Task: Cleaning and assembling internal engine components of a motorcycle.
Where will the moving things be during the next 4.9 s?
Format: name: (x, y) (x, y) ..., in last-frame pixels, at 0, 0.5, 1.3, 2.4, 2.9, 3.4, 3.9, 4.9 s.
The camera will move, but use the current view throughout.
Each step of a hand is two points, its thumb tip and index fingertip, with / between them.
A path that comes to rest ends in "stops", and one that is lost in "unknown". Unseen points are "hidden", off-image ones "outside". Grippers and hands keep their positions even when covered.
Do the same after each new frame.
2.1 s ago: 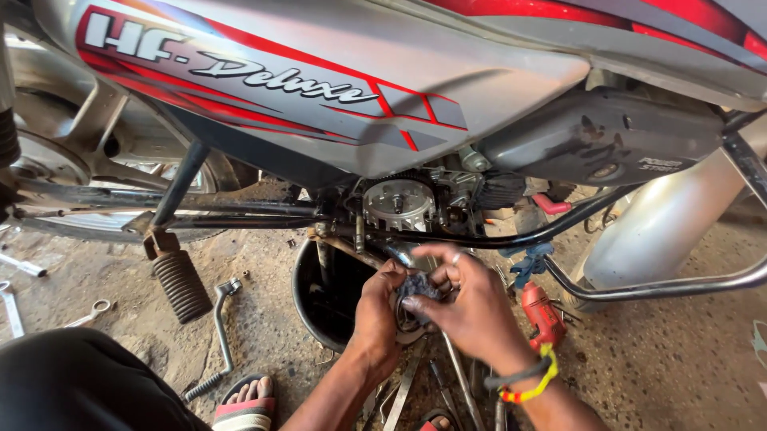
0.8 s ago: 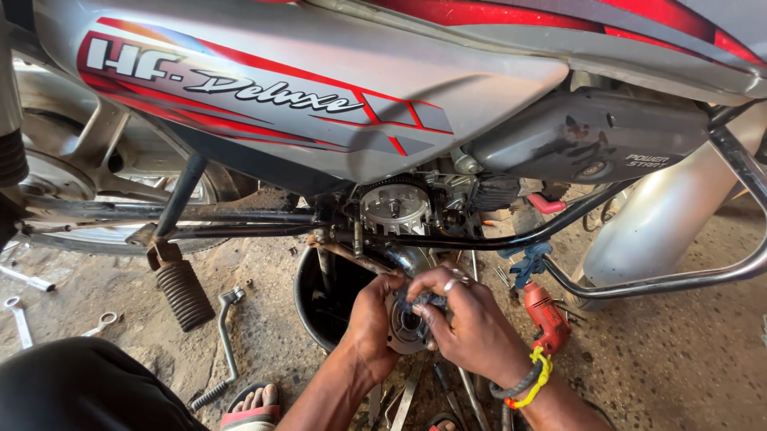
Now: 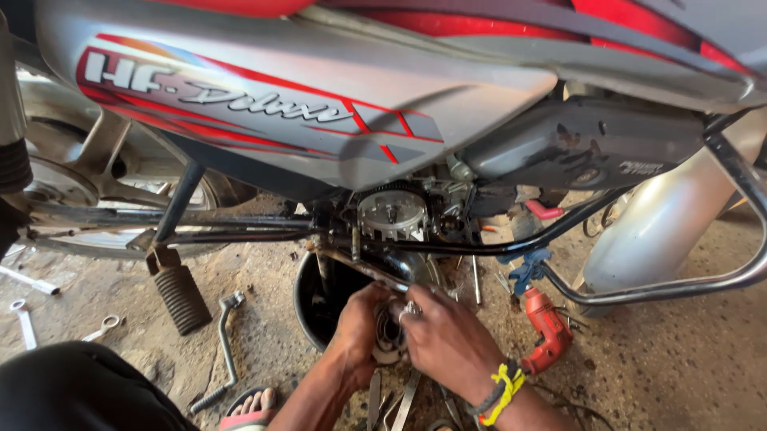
round silver clutch cover: (391, 329) (394, 321) (398, 319) (388, 308) (391, 313) (378, 308) (395, 312) (397, 315)
small dark grey rag: (399, 309) (435, 308) (420, 304) (457, 296) (430, 279) (402, 299) (422, 279) (423, 301)
left hand: (380, 290)/(401, 301) (380, 283)/(411, 289) (384, 284)/(401, 289) (372, 274)/(400, 277) (376, 270)/(400, 274) (362, 273)/(388, 274) (379, 268)/(417, 274) (371, 264)/(413, 279)
right hand: (411, 326)/(403, 312) (429, 299)/(425, 291) (406, 306)/(406, 291) (454, 297)/(446, 287) (436, 279)/(431, 263) (399, 317)/(404, 311) (434, 288)/(427, 259) (443, 299)/(423, 282)

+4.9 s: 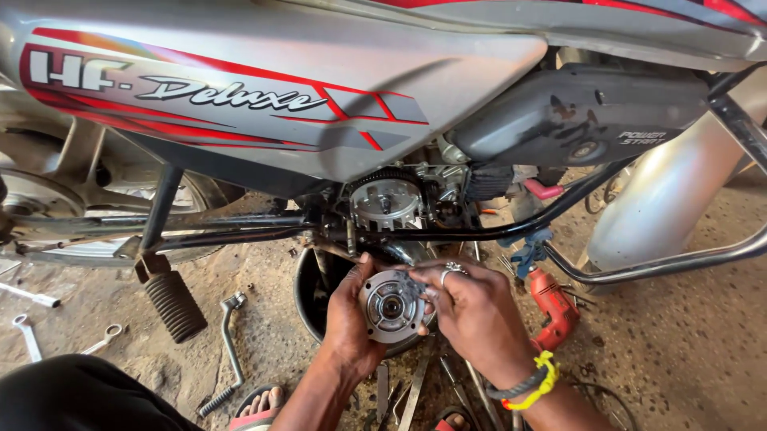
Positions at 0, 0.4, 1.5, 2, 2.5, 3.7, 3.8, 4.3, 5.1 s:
round silver clutch cover: (391, 306) (408, 325) (391, 280) (386, 283) (376, 273) (381, 281) stops
small dark grey rag: (416, 291) (395, 288) (439, 261) (416, 274) (393, 286) (405, 307) (408, 305) (396, 294) (425, 274)
left hand: (363, 256)/(406, 270) (351, 272)/(405, 282) (339, 234)/(405, 253) (352, 239)/(389, 257) (346, 242)/(383, 233) (351, 243)/(391, 251) (355, 245)/(394, 254) (348, 243)/(394, 255) (340, 243)/(393, 257)
right hand: (436, 289)/(415, 271) (419, 293)/(398, 277) (448, 261)/(431, 241) (418, 301)/(419, 290) (406, 287)/(398, 270) (392, 305)/(400, 294) (397, 304)/(401, 293) (401, 309)/(403, 297) (399, 311)/(400, 300)

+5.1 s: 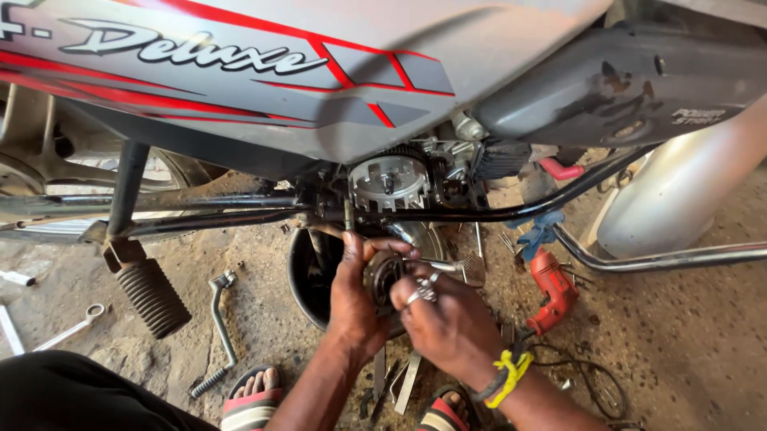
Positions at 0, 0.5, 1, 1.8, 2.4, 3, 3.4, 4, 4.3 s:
round silver clutch cover: (388, 279) (389, 275) (387, 278) (406, 286) (414, 295) (418, 304) (422, 310) (418, 309) (394, 290)
small dark grey rag: (438, 269) (465, 254) (409, 268) (440, 231) (492, 225) (508, 225) (465, 260) (498, 247) (510, 242)
left hand: (340, 233)/(400, 248) (330, 228)/(390, 232) (345, 235)/(387, 235) (382, 271)/(425, 222) (391, 297)/(431, 224) (398, 308)/(435, 229) (401, 304)/(443, 238) (394, 302)/(438, 226) (374, 285)/(409, 203)
right hand: (405, 307)/(407, 296) (479, 253)/(483, 209) (410, 279)/(406, 262) (458, 231)/(438, 209) (496, 231)/(492, 183) (525, 243)/(506, 232) (464, 273)/(448, 230) (485, 275)/(453, 266) (541, 269)/(503, 250)

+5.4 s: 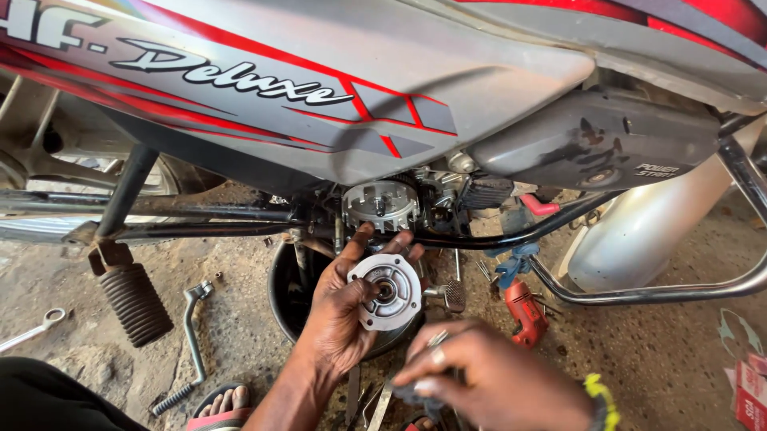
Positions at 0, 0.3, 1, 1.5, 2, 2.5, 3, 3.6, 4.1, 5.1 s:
round silver clutch cover: (385, 291) (400, 305) (386, 295) (376, 285) (359, 275) (381, 269) (407, 304) (404, 319) (402, 330) (407, 319)
small dark grey rag: (416, 390) (463, 280) (427, 285) (430, 299) (360, 321) (366, 305) (467, 274) (445, 291) (429, 304) (459, 268)
left hand: (380, 290)/(374, 228) (397, 307)/(393, 227) (388, 293)/(371, 227) (374, 283)/(356, 217) (362, 273)/(337, 219) (373, 270)/(377, 217) (409, 299)/(402, 237) (308, 301)/(321, 284) (401, 315)/(411, 276) (411, 314)/(434, 251)
right hand: (421, 381)/(400, 375) (477, 276)/(464, 248) (426, 306)/(408, 280) (435, 296)/(421, 266) (374, 327)/(371, 316) (382, 323)/(365, 310) (491, 276)/(462, 257) (404, 262)/(402, 245) (444, 311)/(425, 301) (468, 286)/(451, 252)

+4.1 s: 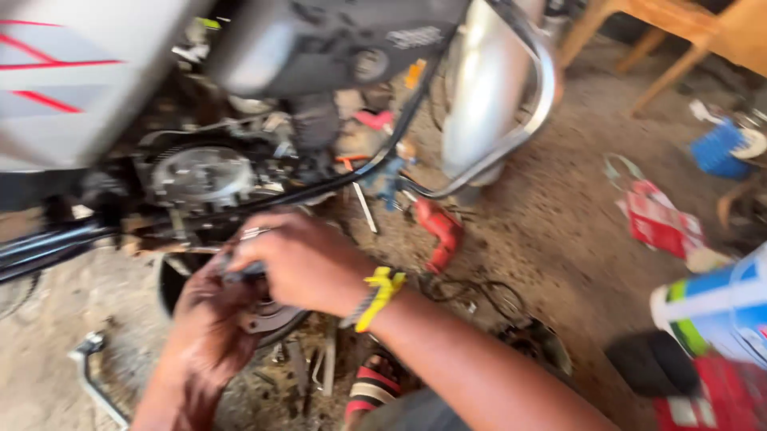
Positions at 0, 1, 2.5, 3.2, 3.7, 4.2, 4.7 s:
round silver clutch cover: (264, 304) (208, 298) (187, 274) (205, 255) (217, 260) (219, 262) (209, 265)
small dark grey rag: (243, 271) (270, 218) (269, 293) (259, 247) (219, 250) (187, 240) (217, 267)
left hand: (256, 290)/(254, 245) (205, 292)/(222, 212) (166, 283)/(165, 210) (130, 257)/(188, 217) (172, 255)/(207, 224) (167, 255)/(213, 229) (160, 257)/(206, 225)
right hand: (266, 270)/(236, 269) (286, 232)/(254, 205) (255, 311)/(255, 304) (249, 265)/(236, 237) (228, 270)/(215, 240) (220, 236)/(186, 215) (234, 280)/(213, 276)

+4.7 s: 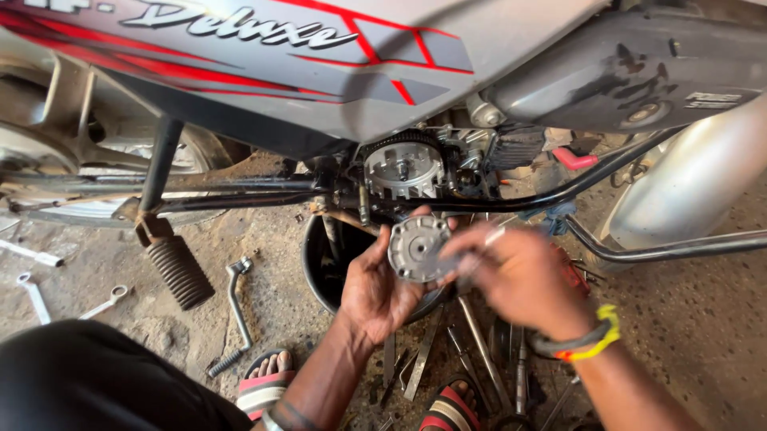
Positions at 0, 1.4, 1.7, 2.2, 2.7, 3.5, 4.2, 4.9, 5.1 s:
round silver clutch cover: (421, 248) (401, 239) (396, 234) (401, 237) (408, 234) (404, 241) (396, 242) stops
small dark grey rag: (441, 257) (432, 240) (387, 260) (377, 261) (386, 262) (433, 246) (483, 238) (388, 296) (460, 256)
left hand: (387, 225)/(429, 211) (359, 207)/(413, 200) (360, 211)/(397, 191) (365, 214)/(402, 190) (367, 210)/(408, 190) (367, 211)/(408, 192) (353, 215)/(399, 193) (367, 221)/(395, 203) (364, 218)/(396, 200)
right hand: (450, 274)/(437, 264) (444, 244)/(431, 223) (401, 277)/(389, 261) (389, 284)/(374, 273) (406, 271)/(391, 256) (444, 257)/(440, 237) (485, 249)/(499, 218) (413, 299)/(406, 285) (464, 258)/(459, 242)

